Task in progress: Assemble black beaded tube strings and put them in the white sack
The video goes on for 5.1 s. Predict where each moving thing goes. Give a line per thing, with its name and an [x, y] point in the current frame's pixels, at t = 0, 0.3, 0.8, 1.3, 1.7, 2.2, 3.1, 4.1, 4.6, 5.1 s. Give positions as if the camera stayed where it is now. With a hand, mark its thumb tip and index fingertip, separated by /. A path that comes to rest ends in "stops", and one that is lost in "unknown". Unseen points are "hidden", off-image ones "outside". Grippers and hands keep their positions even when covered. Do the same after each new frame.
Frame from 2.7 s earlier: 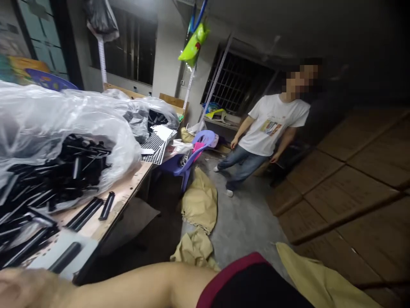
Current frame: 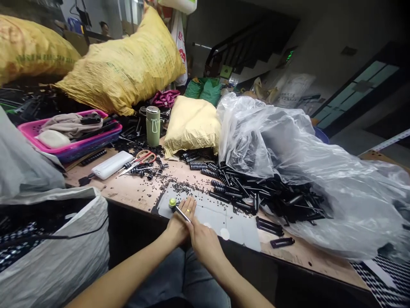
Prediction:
small mallet with yellow-green tip: [188, 222] [206, 201] [221, 218] [230, 216] [230, 216] [230, 216] [230, 216] [187, 219] [206, 214] [220, 211]
black beaded tube: hidden hidden hidden [198, 165] [194, 185] [188, 198] [188, 200] [171, 208] hidden hidden
black plastic clip bar: hidden hidden hidden [227, 181] [201, 193] [195, 200] [190, 199] [170, 206] hidden hidden
left hand: [194, 219]/[197, 203] [161, 199]/[170, 187] [195, 171]/[197, 169] [202, 169]/[203, 166] [207, 188]/[201, 190] [195, 182]/[198, 182] [182, 206]/[189, 198] [192, 218]/[193, 201] [76, 197]/[75, 184] [194, 156]/[195, 153]
right hand: [191, 222]/[190, 227] [208, 208]/[207, 216] [219, 215]/[220, 213] [230, 182]/[228, 182] [195, 211]/[204, 181] [186, 223]/[201, 181] [199, 215]/[206, 199] [192, 219]/[192, 228] unknown

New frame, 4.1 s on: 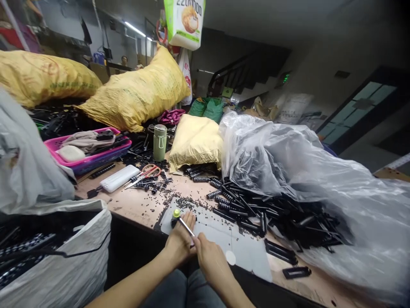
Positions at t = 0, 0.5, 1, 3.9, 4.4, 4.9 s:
small mallet with yellow-green tip: [192, 234] [211, 230] [226, 227] hidden hidden hidden
left hand: [196, 235]/[198, 216] [89, 207]/[90, 194] [199, 170]/[200, 167] unknown

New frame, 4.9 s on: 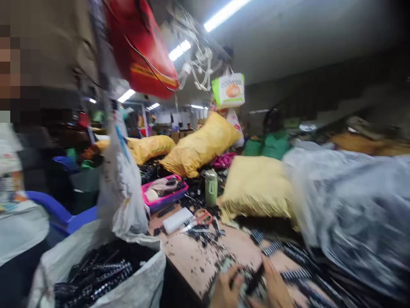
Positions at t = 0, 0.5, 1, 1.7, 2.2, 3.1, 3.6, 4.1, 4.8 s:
black beaded tube: [233, 279] [229, 277] [229, 298] outside outside outside hidden hidden hidden
black plastic clip bar: [255, 279] [266, 286] [237, 302] outside outside outside hidden hidden hidden
left hand: [236, 269]/[239, 263] [227, 254]/[235, 260] [235, 265]/[240, 272] [239, 274]/[246, 290] [213, 250]/[213, 231] outside outside [186, 265]/[195, 252] [264, 238]/[259, 233]
right hand: [248, 280]/[255, 251] [257, 293]/[271, 261] outside/[240, 267] outside/[239, 274] unknown

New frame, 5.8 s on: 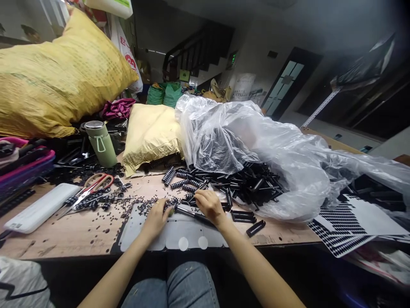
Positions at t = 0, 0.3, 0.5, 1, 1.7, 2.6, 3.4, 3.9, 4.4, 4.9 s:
black beaded tube: [169, 204] [160, 201] [155, 204] [146, 209] [149, 216] [149, 230] [153, 234] [162, 226] stops
black plastic clip bar: [194, 197] [178, 210] [164, 211] [159, 211] [163, 220] [155, 231] [158, 231] [164, 222] [163, 227] [163, 219]
left hand: [170, 207]/[171, 202] [170, 202]/[169, 203] [168, 204]/[166, 206] [160, 207]/[155, 204] [162, 218]/[158, 217] [155, 207]/[160, 206] [160, 212]/[165, 214] [150, 231]/[165, 220] [157, 231]/[163, 217] [152, 229]/[163, 218]
right hand: [199, 196]/[193, 196] [183, 211]/[180, 211] [170, 216]/[169, 215] [158, 222]/[161, 218] [157, 241]/[165, 199] [148, 271]/[159, 206] [151, 258]/[161, 209] [190, 219]/[192, 214] [172, 229]/[169, 222] [192, 224]/[192, 231]

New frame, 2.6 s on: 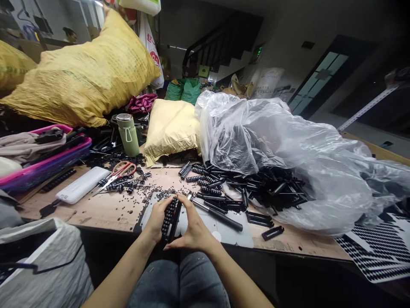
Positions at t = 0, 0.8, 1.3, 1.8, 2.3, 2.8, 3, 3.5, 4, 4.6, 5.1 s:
small mallet with yellow-green tip: [215, 214] [215, 214] [210, 214] [213, 214] [207, 216] [174, 234] [186, 216] [210, 216] [217, 217] stops
black beaded tube: [168, 218] [171, 223] [178, 217] [178, 215] [178, 214] hidden hidden hidden hidden hidden hidden
black plastic clip bar: [175, 220] [175, 220] [180, 214] [179, 218] [179, 210] hidden hidden hidden hidden hidden hidden
black beaded tube: hidden hidden hidden hidden hidden hidden hidden hidden hidden [184, 181] [173, 209]
black plastic clip bar: hidden hidden hidden hidden hidden hidden hidden hidden [219, 186] [192, 192] [187, 215]
left hand: [174, 198]/[178, 198] [178, 203]/[182, 205] [167, 220]/[181, 211] [174, 220]/[179, 208] [169, 218]/[179, 210] [182, 228]/[184, 209] [169, 214]/[176, 204] [146, 189]/[143, 181] [193, 164]/[191, 161] [194, 186]/[189, 188] [179, 192]/[183, 191]
right hand: [167, 254]/[179, 197] [169, 244]/[179, 200] [204, 215]/[207, 210] [187, 221]/[185, 214] [207, 220]/[207, 226] [177, 231]/[179, 239] [189, 217]/[190, 229] [206, 212]/[210, 213] [221, 196]/[219, 196] [192, 198]/[195, 188] [181, 239]/[192, 192]

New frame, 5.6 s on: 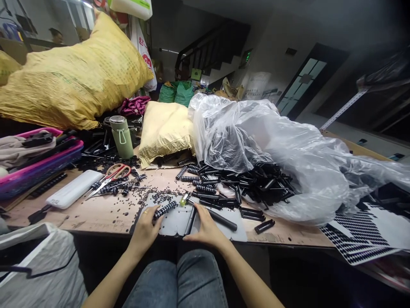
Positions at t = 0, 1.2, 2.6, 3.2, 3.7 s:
small mallet with yellow-green tip: [210, 213] [210, 213] [207, 226] [196, 218] [211, 217]
black beaded tube: [165, 210] [173, 221] [181, 216] hidden hidden
black plastic clip bar: [191, 221] [177, 220] [182, 213] hidden hidden
left hand: [163, 215]/[163, 205] [180, 198]/[182, 201] [175, 224]/[182, 212] [166, 215]/[175, 203] [147, 179]/[141, 170]
right hand: [186, 242]/[193, 204] [172, 249]/[179, 198] [211, 231]/[212, 241] [199, 224]/[201, 232] [210, 216]/[212, 217]

